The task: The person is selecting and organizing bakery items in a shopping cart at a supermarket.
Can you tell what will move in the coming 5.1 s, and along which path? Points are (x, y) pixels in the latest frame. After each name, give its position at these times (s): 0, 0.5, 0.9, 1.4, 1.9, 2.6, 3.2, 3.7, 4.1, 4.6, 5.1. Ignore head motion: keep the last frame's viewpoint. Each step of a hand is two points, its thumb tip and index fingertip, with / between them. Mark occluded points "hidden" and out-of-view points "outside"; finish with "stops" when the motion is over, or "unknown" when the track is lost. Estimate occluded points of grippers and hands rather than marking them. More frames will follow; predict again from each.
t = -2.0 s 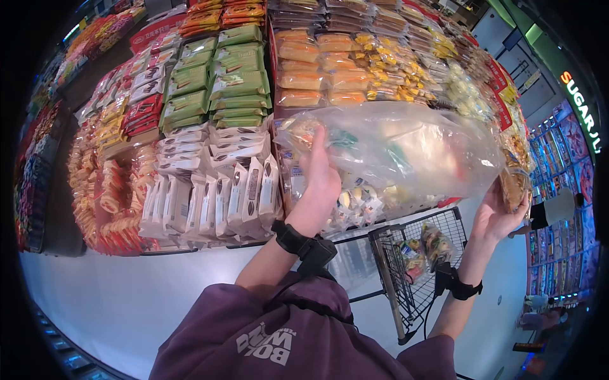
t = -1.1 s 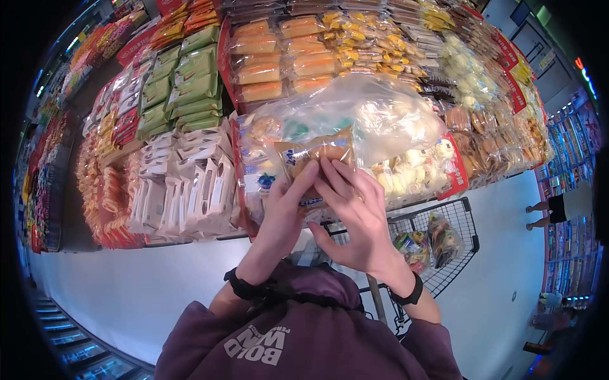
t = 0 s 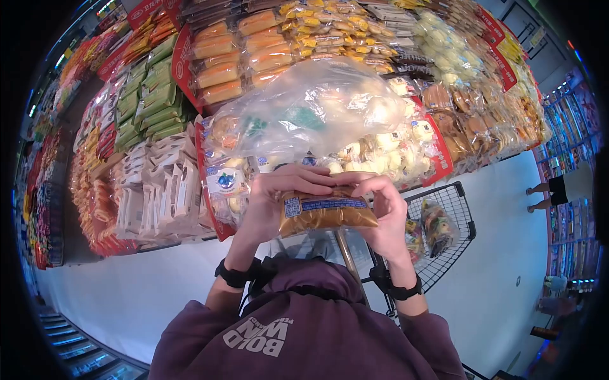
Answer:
wrapped round brown cake: (326, 209) (372, 220) (377, 190) (368, 195) (368, 199) (378, 207) (362, 202) (361, 201) (357, 198) (340, 185) (343, 196)
black wire shopping cart: (419, 242) (419, 242) (419, 242) (428, 244) (429, 245) (429, 243) (434, 242) (440, 238) (448, 236) (446, 230) (446, 230)
left hand: (323, 217)/(328, 193) (369, 224)/(377, 202) (373, 207)/(359, 179) (347, 189)/(348, 185) (353, 195)/(348, 186) (369, 226)/(366, 196) (359, 217)/(348, 190) (357, 215)/(343, 191) (353, 209)/(336, 185) (328, 187)/(326, 176) (333, 200)/(343, 178)
right hand: (339, 215)/(354, 195) (375, 225)/(398, 207) (383, 241)/(393, 220) (363, 256)/(370, 243) (366, 248)/(370, 236) (366, 247)/(371, 237) (376, 239)/(380, 227) (390, 231)/(396, 217) (400, 228)/(408, 214) (383, 202)/(383, 191) (346, 198)/(355, 176)

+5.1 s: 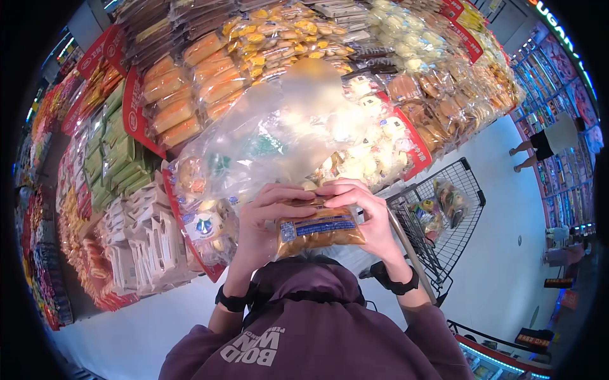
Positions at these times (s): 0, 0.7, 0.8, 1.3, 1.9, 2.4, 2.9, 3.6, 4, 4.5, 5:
wrapped round brown cake: (320, 228) (379, 183) (394, 175) (427, 118) (417, 107) (416, 107) (422, 112) stops
clear plastic bag with green logo: (271, 138) (271, 138) (271, 138) (271, 138) (271, 138) (271, 138) (271, 138) (271, 138) (271, 138) (271, 138) (258, 149)
left hand: (310, 233)/(315, 211) (386, 186)/(376, 174) (405, 188)/(396, 177) (443, 124)/(433, 121) (426, 96)/(395, 92) (417, 90)/(400, 81) (420, 90)/(404, 76) (429, 100)/(410, 83) (459, 138)/(456, 111) (344, 211)/(340, 199) (240, 209)/(216, 200)
right hand: (323, 228)/(327, 205) (395, 187)/(397, 164) (415, 177)/(416, 161) (452, 151)/(462, 129) (435, 123)/(439, 102) (426, 120)/(430, 102) (442, 96)/(447, 79) (434, 103)/(435, 83) (431, 104)/(432, 83) (426, 91)/(416, 83) (244, 168)/(224, 158)

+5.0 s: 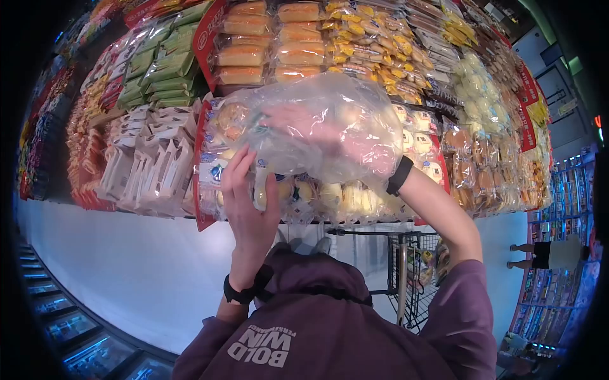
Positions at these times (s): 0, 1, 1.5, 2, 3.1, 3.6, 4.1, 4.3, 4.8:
clear plastic bag with green logo: (309, 128) (329, 148) (299, 137) (313, 133) (343, 178) (357, 119) (366, 141) (359, 153) (361, 151)
wrapped pizza-style pastry: (232, 119) (273, 84) (424, 185) (423, 129) hidden hidden hidden hidden hidden
left hand: (271, 175)/(254, 153) (246, 132)/(250, 116) (211, 110)/(209, 93) (255, 127)/(245, 113) (229, 115)/(220, 90) (293, 177)/(279, 148) (308, 192)/(305, 160) (302, 175)/(292, 144) (312, 153)/(307, 140)
right hand: (291, 139)/(277, 119) (313, 92)/(306, 80) (428, 182)/(424, 159) (420, 126)/(430, 120) (322, 185)/(329, 132) (420, 143)/(381, 130) (388, 160)/(378, 170) (386, 158)/(377, 165) (384, 144)/(377, 141)

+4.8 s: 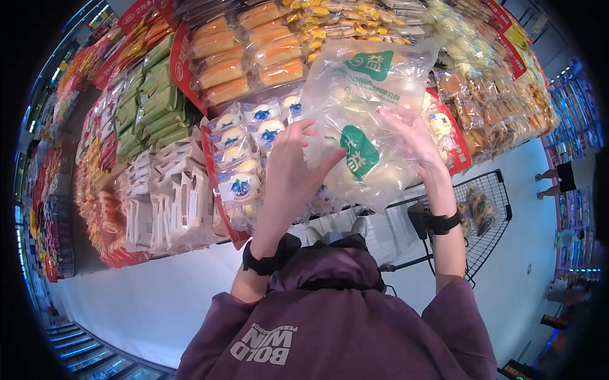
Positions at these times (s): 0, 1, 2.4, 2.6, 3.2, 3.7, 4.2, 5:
clear plastic bag with green logo: (366, 123) (361, 123) (347, 161) (351, 158) (349, 159) (352, 152) (343, 146) (355, 206)
left hand: (322, 138)/(313, 128) (262, 144)/(252, 115) (274, 210)/(246, 154) (262, 197)/(227, 150) (281, 159)/(249, 121) (297, 153)/(259, 115) (295, 152)/(282, 124) (282, 195)/(294, 202)
right hand: (386, 109)/(379, 108) (412, 203)/(411, 187) (380, 93)/(393, 79) (397, 85)/(398, 78) (405, 108)/(415, 99) (402, 127)/(394, 112) (409, 126)/(408, 114) (429, 133)/(423, 124)

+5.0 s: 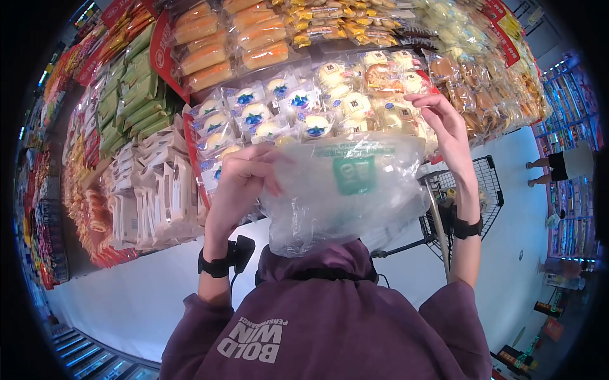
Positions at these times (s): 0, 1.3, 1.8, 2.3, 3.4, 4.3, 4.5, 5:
clear plastic bag with green logo: (344, 190) (353, 198) (345, 200) (348, 213) (324, 188) (329, 210) (333, 202) (331, 203)
left hand: (267, 181)/(279, 188) (317, 187)/(319, 181) (315, 189)/(313, 142) (316, 215)/(322, 204) (307, 194)/(303, 182) (296, 210)/(308, 207) (302, 215)/(314, 212) (311, 216)/(321, 211)
right hand: (422, 114)/(415, 105) (397, 161)/(393, 169) (356, 213)/(345, 173) (372, 214)/(369, 192) (342, 179)/(338, 175) (350, 190)/(337, 183) (375, 165)/(342, 144) (346, 200)/(336, 181)

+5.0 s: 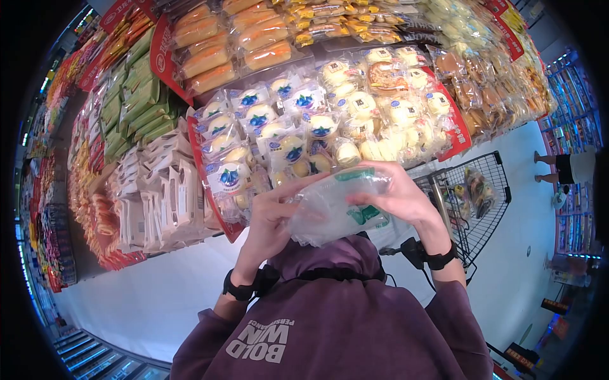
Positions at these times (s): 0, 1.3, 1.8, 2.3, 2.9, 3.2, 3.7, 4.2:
clear plastic bag with green logo: (338, 204) (338, 212) (318, 188) (321, 211) (318, 197) (326, 195) (377, 175) (444, 145)
left hand: (318, 218)/(327, 213) (350, 235)/(341, 200) (321, 201)/(321, 182) (288, 209)/(309, 188) (291, 210)/(313, 198) (299, 202)/(322, 194) (349, 180)/(372, 171) (433, 148)/(428, 135)
right hand: (353, 202)/(343, 182) (352, 206)/(319, 169) (309, 205)/(308, 188) (328, 211)/(312, 193) (313, 217)/(304, 182) (326, 210)/(315, 188) (383, 184)/(371, 172) (446, 151)/(442, 129)

